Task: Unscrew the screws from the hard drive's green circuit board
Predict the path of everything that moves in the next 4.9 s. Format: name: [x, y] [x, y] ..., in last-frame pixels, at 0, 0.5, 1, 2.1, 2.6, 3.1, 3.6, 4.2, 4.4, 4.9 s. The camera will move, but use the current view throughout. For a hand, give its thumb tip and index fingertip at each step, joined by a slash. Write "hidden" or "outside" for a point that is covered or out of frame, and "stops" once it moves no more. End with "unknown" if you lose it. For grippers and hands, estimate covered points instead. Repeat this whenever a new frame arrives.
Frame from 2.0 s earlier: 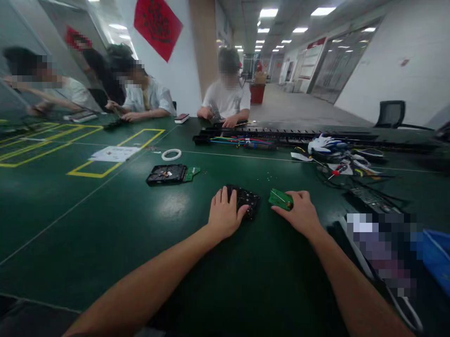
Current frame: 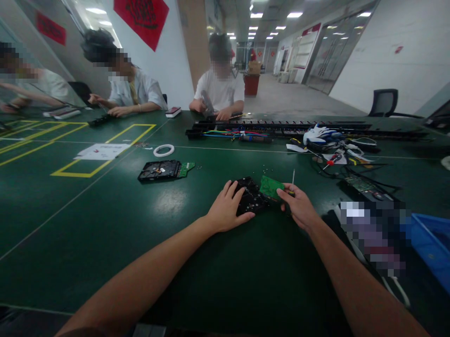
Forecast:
black hard drive: [252, 196] [251, 191] [248, 187] [249, 185] [248, 182] [248, 182] [252, 187] [250, 188] [246, 192] [247, 192]
green circuit board: [271, 188] [264, 193] [253, 191] [256, 191] [258, 191] [259, 195] [279, 182] [277, 185] [272, 189] [260, 195]
small screwdriver: [292, 191] [287, 194] [278, 194] [284, 196] [286, 196] [280, 199] [295, 192] [298, 193] [293, 195] [280, 197]
left hand: [253, 216]/[245, 188] [248, 211]/[247, 184] [247, 202]/[242, 182] [249, 206]/[248, 184] [248, 198]/[247, 186] [241, 194]/[251, 193] [239, 192]/[247, 184] [245, 205]/[244, 191] [250, 211]/[240, 197] [248, 204]/[245, 202]
right hand: [275, 189]/[278, 187] [273, 191]/[273, 183] [260, 193]/[262, 183] [268, 195]/[266, 186] [269, 196]/[270, 183] [274, 192]/[263, 191] [276, 190]/[288, 181] [284, 185]/[287, 184] [277, 186]/[281, 184] [264, 194]/[265, 187]

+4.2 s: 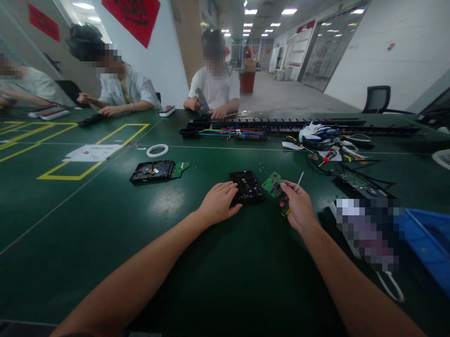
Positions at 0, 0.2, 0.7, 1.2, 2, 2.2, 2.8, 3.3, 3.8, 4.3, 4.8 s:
green circuit board: [274, 184] [268, 188] [256, 195] [254, 197] [253, 197] [254, 197] [254, 197] [255, 197] [256, 198] [267, 193] [270, 182]
small screwdriver: [294, 192] [289, 193] [276, 196] [275, 197] [274, 197] [274, 196] [281, 196] [279, 196] [277, 198] [289, 193] [294, 190]
left hand: [241, 205]/[240, 190] [246, 211]/[235, 197] [244, 204]/[241, 202] [243, 204]/[243, 196] [245, 207]/[245, 202] [244, 206]/[245, 202] [245, 208]/[246, 197] [248, 213]/[252, 200] [248, 214]/[254, 202] [245, 208]/[248, 197] [246, 209]/[247, 201]
right hand: [280, 183]/[283, 183] [273, 185]/[277, 183] [260, 193]/[261, 186] [257, 194]/[260, 188] [258, 195]/[260, 190] [259, 195]/[261, 190] [267, 191]/[267, 189] [263, 193]/[264, 192] [262, 196]/[264, 193] [274, 189]/[276, 187] [277, 184]/[282, 182]

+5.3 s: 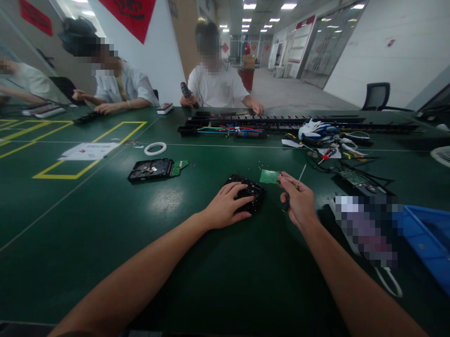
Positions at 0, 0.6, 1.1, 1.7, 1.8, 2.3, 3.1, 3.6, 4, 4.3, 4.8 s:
black hard drive: [246, 192] [246, 192] [245, 192] [246, 191] [246, 191] [246, 192] [241, 184] [246, 178] stops
green circuit board: [269, 177] [277, 185] [278, 183] [276, 176] [276, 176] [271, 178] [265, 184] [253, 185] [247, 184] stops
small screwdriver: [295, 186] [297, 188] [297, 189] [295, 190] [295, 190] [291, 190] [287, 192] [279, 193] [273, 191] stops
left hand: [249, 215]/[255, 198] [250, 217]/[255, 200] [256, 215]/[257, 199] [255, 212]/[257, 197] [255, 213]/[254, 194] [263, 214]/[240, 180] [239, 200]/[232, 176] [232, 186]/[234, 187] [243, 193]/[238, 185] [240, 191]/[240, 189] [239, 193]/[243, 190]
right hand: [280, 180]/[279, 180] [282, 183]/[286, 176] [282, 179]/[285, 180] [279, 183]/[287, 180] [279, 183]/[287, 177] [273, 186]/[280, 176] [271, 188]/[275, 180] [262, 192]/[262, 184] [257, 191]/[257, 185] [255, 193]/[258, 182] [257, 193]/[258, 186]

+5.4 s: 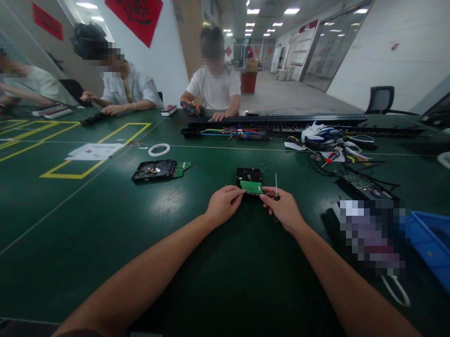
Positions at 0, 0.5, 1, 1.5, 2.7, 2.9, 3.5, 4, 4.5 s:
left hand: [241, 195]/[247, 191] [241, 195]/[247, 191] [238, 193]/[244, 190] [240, 197]/[245, 186] [243, 199]/[248, 190] [244, 199]/[247, 190] [248, 203]/[248, 187] stops

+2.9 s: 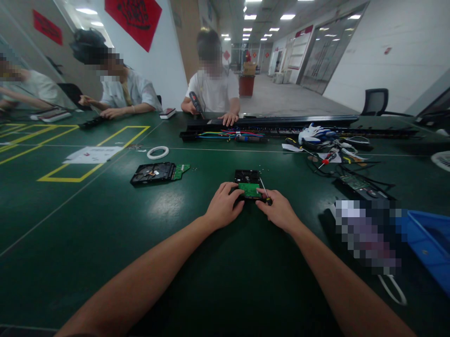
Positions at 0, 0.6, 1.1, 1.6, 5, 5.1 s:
small screwdriver: [267, 197] [268, 197] [268, 197] [268, 198] [270, 167] [269, 166]
right hand: [257, 201]/[256, 188] [258, 201]/[257, 189] [258, 200]/[257, 189] [258, 201]/[257, 189] [270, 171]/[268, 167] [269, 170]/[267, 168]

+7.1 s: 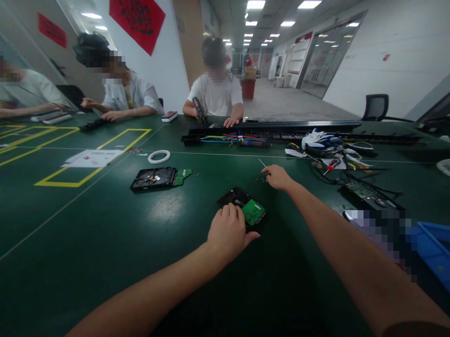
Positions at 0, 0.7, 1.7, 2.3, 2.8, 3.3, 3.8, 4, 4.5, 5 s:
small screwdriver: [268, 170] [273, 174] [274, 175] [274, 179] [279, 174] [266, 179] [269, 177] [267, 178] [272, 174] [282, 174]
left hand: [258, 231]/[241, 209] [246, 229]/[244, 214] [258, 223]/[252, 204] stops
right hand: [269, 175]/[263, 172] [267, 177]/[265, 175] [268, 178]/[267, 178] [267, 181]/[269, 182] [274, 177]/[272, 178] [264, 181]/[263, 181] [268, 180]/[268, 180] [267, 180]/[266, 180] [267, 176]/[268, 177] [274, 177]/[274, 178]

